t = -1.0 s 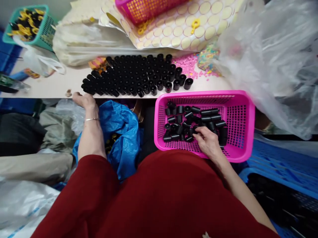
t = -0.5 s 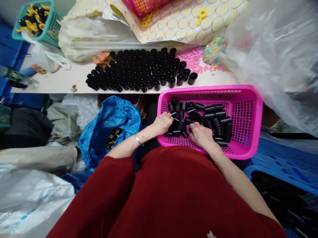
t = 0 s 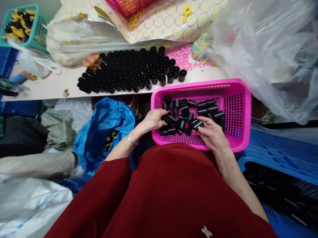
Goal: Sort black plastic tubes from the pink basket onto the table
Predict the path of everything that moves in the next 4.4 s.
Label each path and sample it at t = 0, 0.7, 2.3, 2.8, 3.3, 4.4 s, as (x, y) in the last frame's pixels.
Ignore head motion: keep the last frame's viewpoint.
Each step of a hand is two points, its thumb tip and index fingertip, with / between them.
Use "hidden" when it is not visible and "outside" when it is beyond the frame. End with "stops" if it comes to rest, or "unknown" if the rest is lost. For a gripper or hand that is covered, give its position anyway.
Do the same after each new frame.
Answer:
black plastic tube: (197, 124) (208, 127) (194, 125) (191, 124) hidden hidden
left hand: (165, 123)/(165, 120) (190, 130)/(189, 135) (115, 94)/(108, 92) unknown
right hand: (197, 127)/(198, 119) (212, 129)/(212, 124) (191, 127)/(190, 125) (188, 126)/(188, 126) (181, 132)/(179, 131) (214, 134)/(218, 126)

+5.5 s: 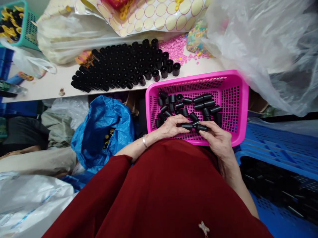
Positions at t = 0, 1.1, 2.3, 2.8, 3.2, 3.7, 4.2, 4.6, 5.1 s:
black plastic tube: (201, 128) (200, 127) (192, 119) (196, 128) (196, 128) hidden hidden hidden hidden
black plastic tube: (186, 126) (188, 126) (102, 95) (85, 92) hidden hidden hidden hidden hidden
black plastic tube: hidden hidden hidden hidden hidden hidden (207, 125) (223, 120) (254, 128)
left hand: (191, 132)/(191, 126) (193, 131)/(193, 126) (112, 95)/(106, 92) (96, 91)/(93, 92) (97, 89)/(96, 89) (166, 128)/(170, 126) (180, 129)/(182, 130) (181, 126)/(184, 127) (194, 132)/(202, 133)
right hand: (198, 130)/(198, 124) (198, 130)/(196, 123) (186, 121)/(187, 114) (191, 123)/(193, 119) (195, 123)/(195, 120) (197, 130)/(196, 127) (202, 128)/(206, 121) (227, 117)/(225, 116) (250, 133)/(255, 124)

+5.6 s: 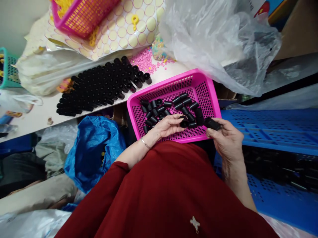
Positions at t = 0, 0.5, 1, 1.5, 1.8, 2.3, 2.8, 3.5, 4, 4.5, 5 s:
black plastic tube: (213, 124) (226, 130) (220, 128) (194, 130) (217, 129) (205, 125) (201, 124) (220, 121) (216, 122) (212, 122) (212, 123)
left hand: (184, 120)/(185, 118) (180, 118)/(187, 116) (179, 114)/(185, 112) (165, 112)/(171, 114) (173, 110)/(178, 111) (178, 116)/(183, 114) (190, 126)/(189, 117) (183, 115)/(186, 116) (191, 126)/(197, 125) (172, 116)/(172, 111) (153, 110)/(156, 107)
right hand: (205, 129)/(211, 119) (220, 131)/(226, 126) (220, 124)/(216, 122) (181, 130)/(187, 128) (209, 123)/(209, 121) (193, 130)/(201, 120) (194, 128)/(199, 117) (209, 123)/(220, 117) (205, 125)/(216, 118) (202, 126)/(210, 118) (203, 126)/(212, 118)

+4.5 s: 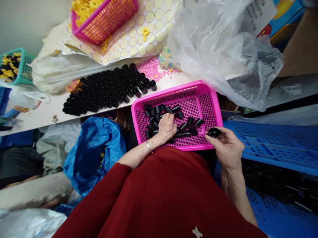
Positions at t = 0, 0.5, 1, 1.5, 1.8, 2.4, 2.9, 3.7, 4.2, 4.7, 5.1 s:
pink plastic basket: (177, 117) (177, 117) (177, 119) (176, 122) (171, 124) (178, 120) stops
black plastic tube: (214, 133) (214, 134) (199, 133) (195, 135) (184, 137) (188, 134) (186, 134) (181, 126) (182, 128) (193, 134) (174, 140)
left hand: (174, 123)/(174, 118) (156, 115)/(159, 113) (147, 124)/(147, 117) (141, 122)/(137, 110) (138, 121)/(136, 109) (157, 122)/(157, 121) (157, 123)/(158, 119) (166, 128)/(169, 119) (168, 130)/(171, 122) unknown
right hand: (204, 135)/(212, 128) (204, 136)/(214, 128) (192, 136)/(199, 130) (188, 140)/(194, 132) (178, 141)/(183, 133) (182, 138)/(185, 129) (180, 138)/(184, 129) (176, 131)/(179, 122) (178, 133)/(179, 125) (187, 137)/(191, 131) (170, 143)/(170, 138)

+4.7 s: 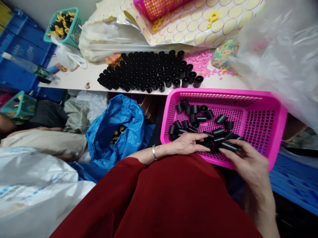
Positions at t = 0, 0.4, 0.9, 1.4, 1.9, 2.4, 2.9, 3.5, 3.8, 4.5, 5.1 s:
black plastic tube: (229, 146) (202, 145) (234, 140) (234, 133) (233, 126) (247, 133) (213, 134) (208, 131) (211, 131) (269, 135) (231, 139)
black plastic tube: hidden hidden hidden hidden hidden hidden hidden (188, 127) (187, 125) (206, 112) hidden
right hand: (219, 147)/(225, 142) (197, 147)/(198, 140) (224, 138)/(230, 134) (207, 137)/(202, 132) (222, 126)/(231, 122) (234, 129)/(248, 129) (214, 136)/(213, 131) (209, 134)/(208, 128) (207, 133)/(210, 127) (245, 128)/(270, 132) (218, 138)/(227, 134)

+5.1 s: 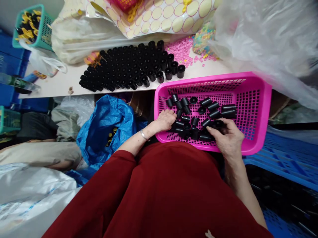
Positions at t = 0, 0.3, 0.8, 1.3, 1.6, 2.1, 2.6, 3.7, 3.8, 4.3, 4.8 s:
black plastic tube: (218, 125) (210, 126) (204, 124) (207, 125) (221, 124) (221, 125) (226, 124) (223, 125) (223, 125) stops
black plastic tube: hidden hidden hidden hidden hidden hidden hidden (175, 110) (176, 111) (181, 119) hidden
left hand: (166, 123)/(173, 119) (169, 120)/(175, 114) (165, 115)/(170, 114) (172, 119)/(176, 117) (175, 126)/(177, 130) (203, 134)/(208, 122) (181, 108)/(185, 106) (175, 116)/(178, 106) (175, 115)/(179, 107) (185, 125)/(187, 116) (189, 104)/(194, 100)
right hand: (206, 125)/(214, 121) (199, 128)/(205, 123) (195, 126)/(199, 121) (206, 128)/(205, 125) (213, 124)/(220, 121) (210, 126)/(217, 124) (218, 123)/(224, 119) (215, 126)/(221, 120) stops

